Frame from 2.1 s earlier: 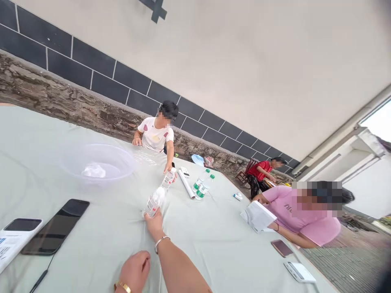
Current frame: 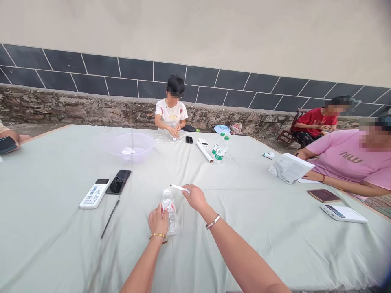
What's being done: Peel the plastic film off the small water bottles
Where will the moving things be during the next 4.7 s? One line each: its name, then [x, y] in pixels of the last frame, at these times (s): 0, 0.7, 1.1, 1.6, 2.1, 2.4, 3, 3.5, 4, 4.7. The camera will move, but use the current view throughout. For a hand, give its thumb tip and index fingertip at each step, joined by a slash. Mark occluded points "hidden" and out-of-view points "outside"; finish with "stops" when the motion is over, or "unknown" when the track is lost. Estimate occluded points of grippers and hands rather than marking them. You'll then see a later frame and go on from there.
small water bottle with red and white label: [169, 212] [169, 212] [171, 212] [168, 212] [158, 212] [150, 214] [150, 212] [146, 210] [166, 212] [173, 211]
white utility knife: [181, 189] [196, 216] [197, 198] [202, 199] stops
clear plastic film: [170, 216] [171, 215] [172, 217] [173, 216] [172, 217] [166, 217] [167, 216] [165, 215] [153, 221] [158, 216]
left hand: [163, 208]/[161, 204] [162, 208]/[161, 205] [166, 209]/[163, 206] [161, 209]/[157, 202] [162, 211]/[161, 204] [150, 210]/[143, 204] [142, 208]/[146, 212] [135, 211]/[135, 220] [136, 211]/[136, 217] [139, 227]/[140, 211]
right hand: [184, 190]/[182, 189] [202, 217]/[197, 216] [194, 206]/[194, 199] [185, 205]/[183, 209] [186, 209]/[186, 214] [187, 209]/[187, 214] [167, 206]/[166, 203] [140, 213]/[153, 199] [164, 213]/[166, 203] [174, 212]/[171, 206]

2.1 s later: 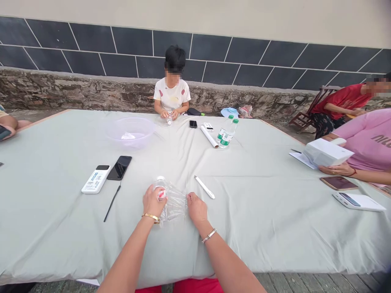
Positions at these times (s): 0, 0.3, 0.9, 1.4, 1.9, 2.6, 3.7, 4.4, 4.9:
small water bottle with red and white label: [160, 198] [151, 199] [152, 198] [148, 196] [168, 198] [175, 198] [189, 171] stops
clear plastic film: [173, 203] [168, 203] [168, 202] [168, 200] [155, 207] [160, 203] [155, 202] [166, 193] [155, 190]
left hand: [164, 197]/[163, 190] [151, 195]/[145, 190] [144, 194]/[148, 197] [137, 196]/[138, 205] [138, 197]/[138, 202] [141, 211]/[142, 197] [149, 183]/[146, 184] [163, 188]/[164, 186] [157, 182]/[152, 178]
right hand: [189, 195]/[188, 199] [190, 195]/[189, 200] [168, 192]/[168, 189] [141, 199]/[155, 185] [165, 199]/[168, 190] [176, 199]/[173, 192] [155, 219]/[151, 214] [163, 192]/[162, 183] [171, 190]/[169, 183]

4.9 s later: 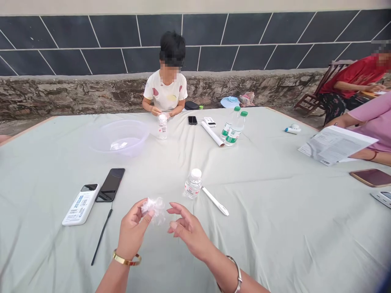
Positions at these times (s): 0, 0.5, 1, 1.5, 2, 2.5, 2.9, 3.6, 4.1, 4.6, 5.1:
small water bottle with red and white label: [162, 127] [162, 127] [162, 127] [162, 127] [162, 128] [163, 138] [174, 189] [172, 222] [169, 223] [165, 219] [160, 215]
small water bottle with red and white label: [193, 184] [195, 186] [189, 148] [186, 134] stops
white utility knife: [216, 201] [216, 201] [216, 201] [216, 201] [216, 201] [216, 201] [216, 201] [216, 201] [196, 198] [194, 222] [209, 204]
clear plastic film: [154, 209] [127, 141] stops
clear plastic film: [162, 128] [162, 128] [162, 128] [162, 128] [162, 128] [163, 139] [173, 190] [172, 224] [168, 225] [165, 221] [160, 217]
left hand: [152, 209]/[147, 199] [129, 142]/[119, 140] [169, 200]/[172, 200] [169, 199]/[173, 200] [172, 201]/[175, 202] [167, 194]/[171, 195] [160, 190]/[162, 189] [170, 217]/[169, 212] [166, 213]/[167, 205] [161, 210]/[164, 206] [155, 208]/[159, 204]
right hand: [171, 222]/[168, 207] [193, 196]/[201, 180] [183, 155]/[190, 151] [183, 143]/[193, 140] [161, 141]/[169, 135] [160, 148]/[166, 144] [170, 201]/[174, 192] [199, 210]/[198, 201] [204, 204]/[200, 199] [200, 225]/[193, 218] [214, 210]/[209, 202]

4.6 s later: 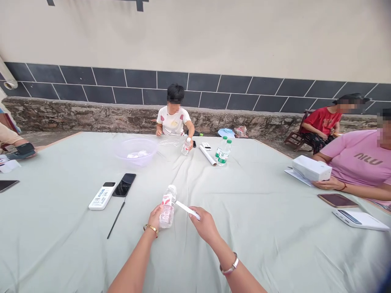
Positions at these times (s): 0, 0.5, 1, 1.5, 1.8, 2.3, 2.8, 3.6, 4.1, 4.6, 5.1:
small water bottle with red and white label: [167, 207] [163, 206] [175, 211] [177, 213] [175, 211] [175, 212] [178, 211] [189, 217] [174, 219] [174, 228] [169, 234]
white utility knife: [188, 210] [200, 203] [195, 202] stops
clear plastic film: [167, 208] [163, 207] [174, 214] [176, 216] [173, 216] [173, 217] [176, 217] [188, 226] [174, 227] [175, 236] [170, 241]
left hand: [163, 205]/[165, 204] [158, 204]/[161, 204] [172, 212]/[169, 205] [171, 211]/[171, 211] [176, 225]/[170, 215] [169, 234]/[169, 238] [164, 224]/[165, 228] [172, 231]/[172, 238] [176, 235]/[165, 226] [170, 212]/[167, 215] [168, 203]/[163, 211]
right hand: [192, 214]/[187, 211] [203, 208]/[200, 203] [173, 206]/[180, 198] [180, 207]/[182, 200] [177, 205]/[182, 200] [177, 204]/[184, 201] [184, 203]/[187, 200] [192, 206]/[185, 206] [176, 214]/[175, 205] [174, 227]/[175, 208] [169, 226]/[170, 216]

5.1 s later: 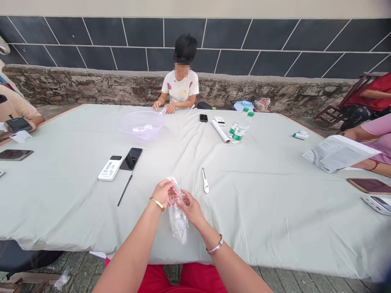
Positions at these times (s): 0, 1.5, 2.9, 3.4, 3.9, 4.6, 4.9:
small water bottle with red and white label: [177, 208] [170, 207] hidden [154, 203] [161, 201] [171, 198] [180, 187]
clear plastic film: [178, 215] [176, 220] [172, 210] [180, 210] [180, 207] [182, 207] [173, 215]
left hand: [176, 179]/[171, 187] [167, 193]/[170, 184] unknown
right hand: [177, 200]/[178, 191] [173, 187]/[174, 184] [185, 197]/[186, 186] [147, 207]/[162, 186] [159, 202]/[168, 185] [170, 204]/[172, 185] [177, 199]/[178, 179]

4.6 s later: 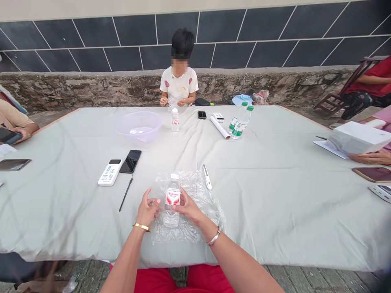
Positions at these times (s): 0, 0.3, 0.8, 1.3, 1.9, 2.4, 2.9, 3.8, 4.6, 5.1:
small water bottle with red and white label: [173, 201] [181, 189] [195, 155] [195, 155] [195, 155] [195, 155] [197, 156] [193, 120] stops
clear plastic film: [185, 208] [177, 217] [170, 212] [149, 223] [171, 204] [169, 190] [153, 167] [158, 158] [144, 127] [144, 127]
left hand: [159, 199]/[155, 192] [157, 207]/[157, 203] [139, 209]/[140, 212] [149, 202]/[146, 196] [163, 192]/[163, 199] [173, 190]/[172, 185] [157, 159]/[151, 157] [160, 151]/[158, 149] [179, 188]/[181, 191] [179, 187]/[181, 190]
right hand: [172, 207]/[173, 187] [179, 202]/[179, 181] [192, 161]/[202, 151] [165, 226]/[156, 211] [172, 194]/[172, 188] [176, 188]/[170, 178] [198, 169]/[206, 158] unknown

